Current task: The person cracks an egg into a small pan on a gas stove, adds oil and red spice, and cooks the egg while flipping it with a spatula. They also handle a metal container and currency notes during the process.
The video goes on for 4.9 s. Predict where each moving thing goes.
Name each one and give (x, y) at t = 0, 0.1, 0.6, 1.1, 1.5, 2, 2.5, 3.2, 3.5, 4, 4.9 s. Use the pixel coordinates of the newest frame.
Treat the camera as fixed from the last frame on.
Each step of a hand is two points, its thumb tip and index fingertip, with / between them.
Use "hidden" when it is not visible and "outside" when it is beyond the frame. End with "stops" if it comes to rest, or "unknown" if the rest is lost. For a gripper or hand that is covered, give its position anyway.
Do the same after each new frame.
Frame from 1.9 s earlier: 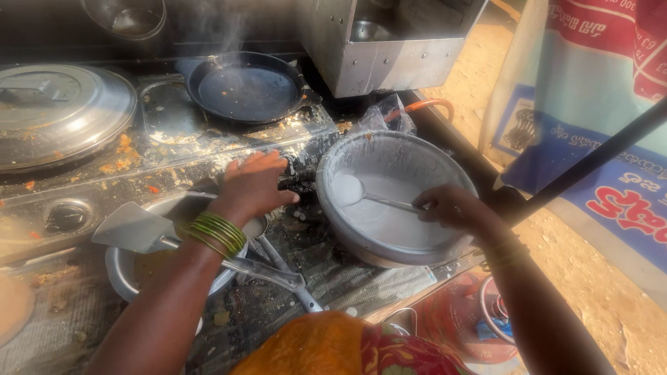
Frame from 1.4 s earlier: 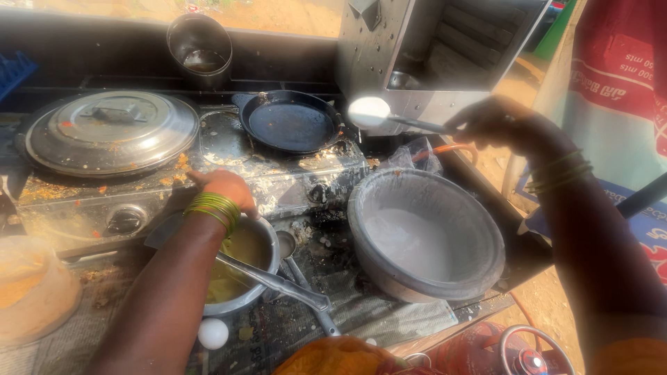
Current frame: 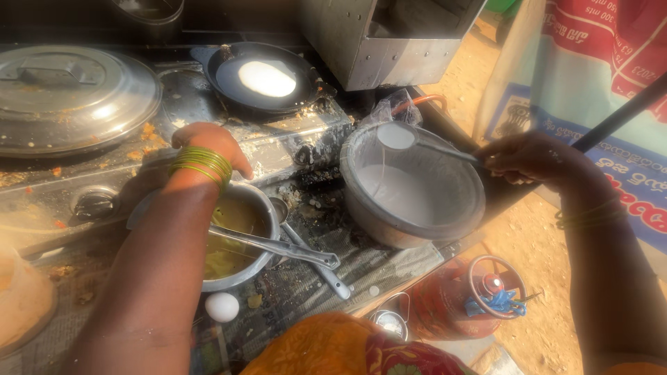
steel batter ladle: (427, 146) (413, 103) (308, 53) (313, 85) (295, 90) (281, 78) (274, 57) (320, 42) (403, 91) (391, 193) (391, 193)
white egg: (221, 306) (221, 306) (221, 306) (221, 306) (221, 306) (221, 306) (221, 306) (221, 306) (221, 306) (221, 306) (264, 214)
left hand: (251, 177)/(216, 155) (250, 179)/(218, 158) (256, 172)/(221, 154) (250, 166)/(216, 151) (249, 169)/(211, 161) (246, 170)/(209, 162) (242, 172)/(201, 162) (248, 172)/(213, 157) (167, 194)/(139, 150) outside (36, 219)/(20, 193)
right hand: (490, 165)/(475, 158) (473, 124)/(460, 117) (339, 76)/(333, 64) (333, 105)/(329, 99) (327, 113)/(320, 100) (306, 97)/(297, 86) (291, 79)/(281, 64) (362, 62)/(353, 53) (441, 114)/(438, 106) (297, 226)/(297, 231) (275, 228)/(255, 209)

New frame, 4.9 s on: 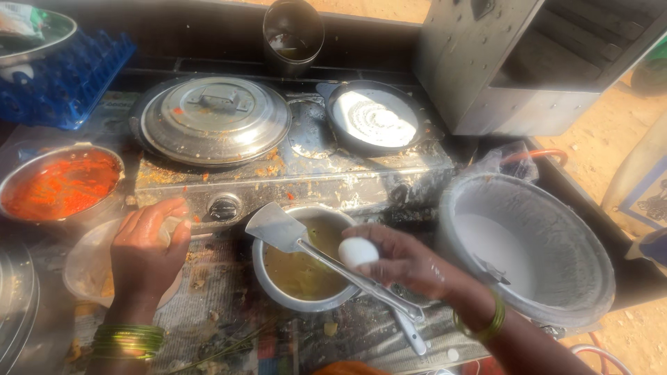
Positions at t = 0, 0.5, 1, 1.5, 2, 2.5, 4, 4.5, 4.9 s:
white egg: (357, 252) (417, 131) (394, 98) (372, 98) (374, 97) (375, 98) (389, 52) hidden hidden
left hand: (185, 219)/(180, 197) (362, 144)/(363, 125) (397, 93)/(391, 78) (376, 99)/(366, 93) (376, 102)/(365, 97) (372, 98)/(365, 88) (351, 47)/(340, 28) (109, 205)/(94, 204) (139, 225)/(61, 213)
right hand: (367, 269)/(349, 245) (414, 145)/(416, 120) (398, 78)/(386, 89) (367, 102)/(362, 86) (370, 106)/(367, 90) (391, 98)/(374, 82) (391, 30)/outside (283, 116)/(272, 113) (86, 188)/(75, 185)

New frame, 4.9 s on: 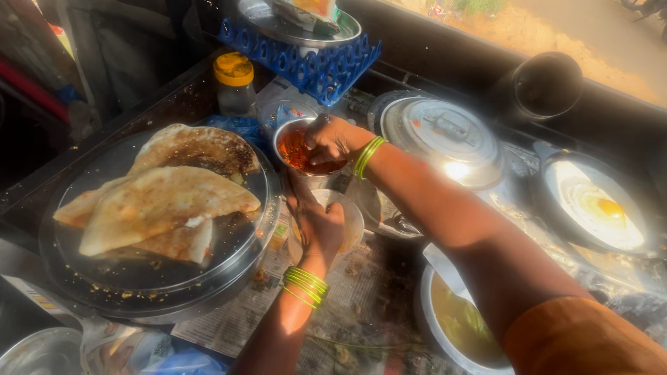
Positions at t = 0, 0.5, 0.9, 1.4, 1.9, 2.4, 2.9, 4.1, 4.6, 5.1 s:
left hand: (330, 202)/(289, 167) (337, 207)/(296, 171) (334, 202)/(300, 168) (313, 203)/(286, 171) (522, 245)/(539, 216) (523, 244)/(531, 180) (528, 238)/(530, 178) (531, 237)/(534, 181) (532, 235)/(533, 179) (499, 268)/(500, 253)
right hand: (308, 155)/(298, 148) (306, 167)/(298, 163) (298, 155)/(287, 151) (481, 145)/(461, 127) (607, 214)/(567, 205) (582, 211)/(551, 195) (561, 225)/(545, 212) (548, 188)/(547, 168) (562, 186)/(549, 173) (578, 241)/(572, 244)

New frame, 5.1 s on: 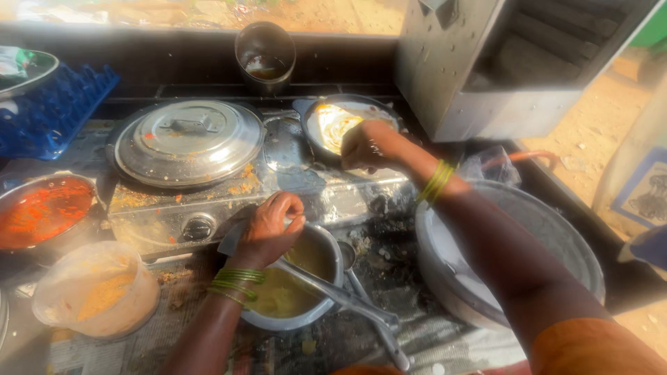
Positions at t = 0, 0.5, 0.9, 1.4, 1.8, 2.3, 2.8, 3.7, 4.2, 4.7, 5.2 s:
steel spatula: (307, 278) (307, 278) (307, 278) (307, 278) (307, 278) (310, 280) (334, 104) (327, 70) (418, 114) (409, 65) (441, 106)
domed steel lid: (188, 141) (188, 141) (188, 141) (188, 141) (188, 141) (188, 141) (203, 146) (196, 144) (192, 141) stops
left hand: (303, 220)/(298, 208) (290, 298)/(295, 295) (296, 285)/(300, 277) (299, 256)/(293, 252) (316, 230)/(317, 224) (256, 207)/(274, 190) (216, 134)/(212, 127) (224, 141)/(221, 132) (222, 148)/(218, 133) unknown
right hand: (354, 165)/(353, 169) (291, 264)/(294, 266) (286, 263)/(286, 265) (308, 248)/(311, 248) (325, 240)/(328, 238) (350, 341)/(346, 278) (376, 146)/(374, 111) (350, 98)/(348, 75) (480, 123)/(465, 113) (459, 71)/(444, 63) (479, 134)/(472, 114)

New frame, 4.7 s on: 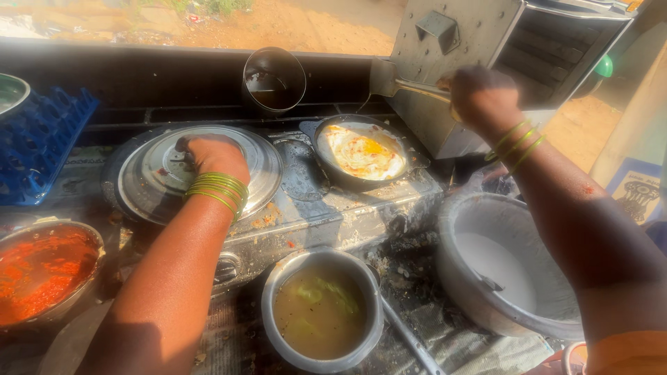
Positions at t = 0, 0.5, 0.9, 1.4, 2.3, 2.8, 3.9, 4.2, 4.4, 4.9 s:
steel spatula: (419, 89) (458, 129) (482, 114) (515, 174) (503, 181) (424, 228) (327, 298) stops
domed steel lid: (198, 170) (199, 172) (201, 172) (256, 147) (362, 144) stops
flat black griddle: hidden hidden hidden (195, 177) (195, 177) (195, 177) (195, 177) (195, 177) (195, 177) (183, 169)
right hand: (462, 94)/(445, 86) (488, 152)/(478, 134) (495, 166)/(491, 147) (530, 234)/(526, 213) (535, 249)/(536, 227) (466, 285)/(452, 243) (279, 165)/(275, 134) (227, 100)/(215, 71) (249, 93)/(238, 66) (234, 237)/(196, 188)

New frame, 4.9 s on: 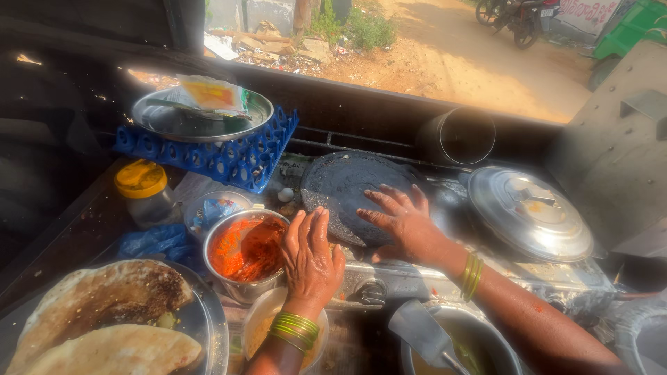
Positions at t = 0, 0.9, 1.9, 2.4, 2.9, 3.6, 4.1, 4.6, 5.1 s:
steel spatula: (450, 359) (450, 359) (450, 359) (450, 359) (450, 359) outside outside outside outside
flat black griddle: (360, 194) (364, 167) (347, 126) (369, 129) (369, 129) (369, 129) (369, 129) (369, 129) hidden
left hand: (336, 248)/(323, 213) (336, 247)/(331, 212) (340, 246)/(333, 211) (354, 246)/(354, 227) (357, 321)/(355, 303) (339, 348)/(328, 292) (330, 346)/(320, 290) (425, 330)/(416, 285) (605, 360)/(554, 323)
right hand: (375, 264)/(357, 211) (381, 209)/(383, 202) (368, 90)/(363, 84) (481, 338)/(484, 338) (447, 348)/(453, 359) (482, 367)/(476, 357) outside/(476, 360) outside outside

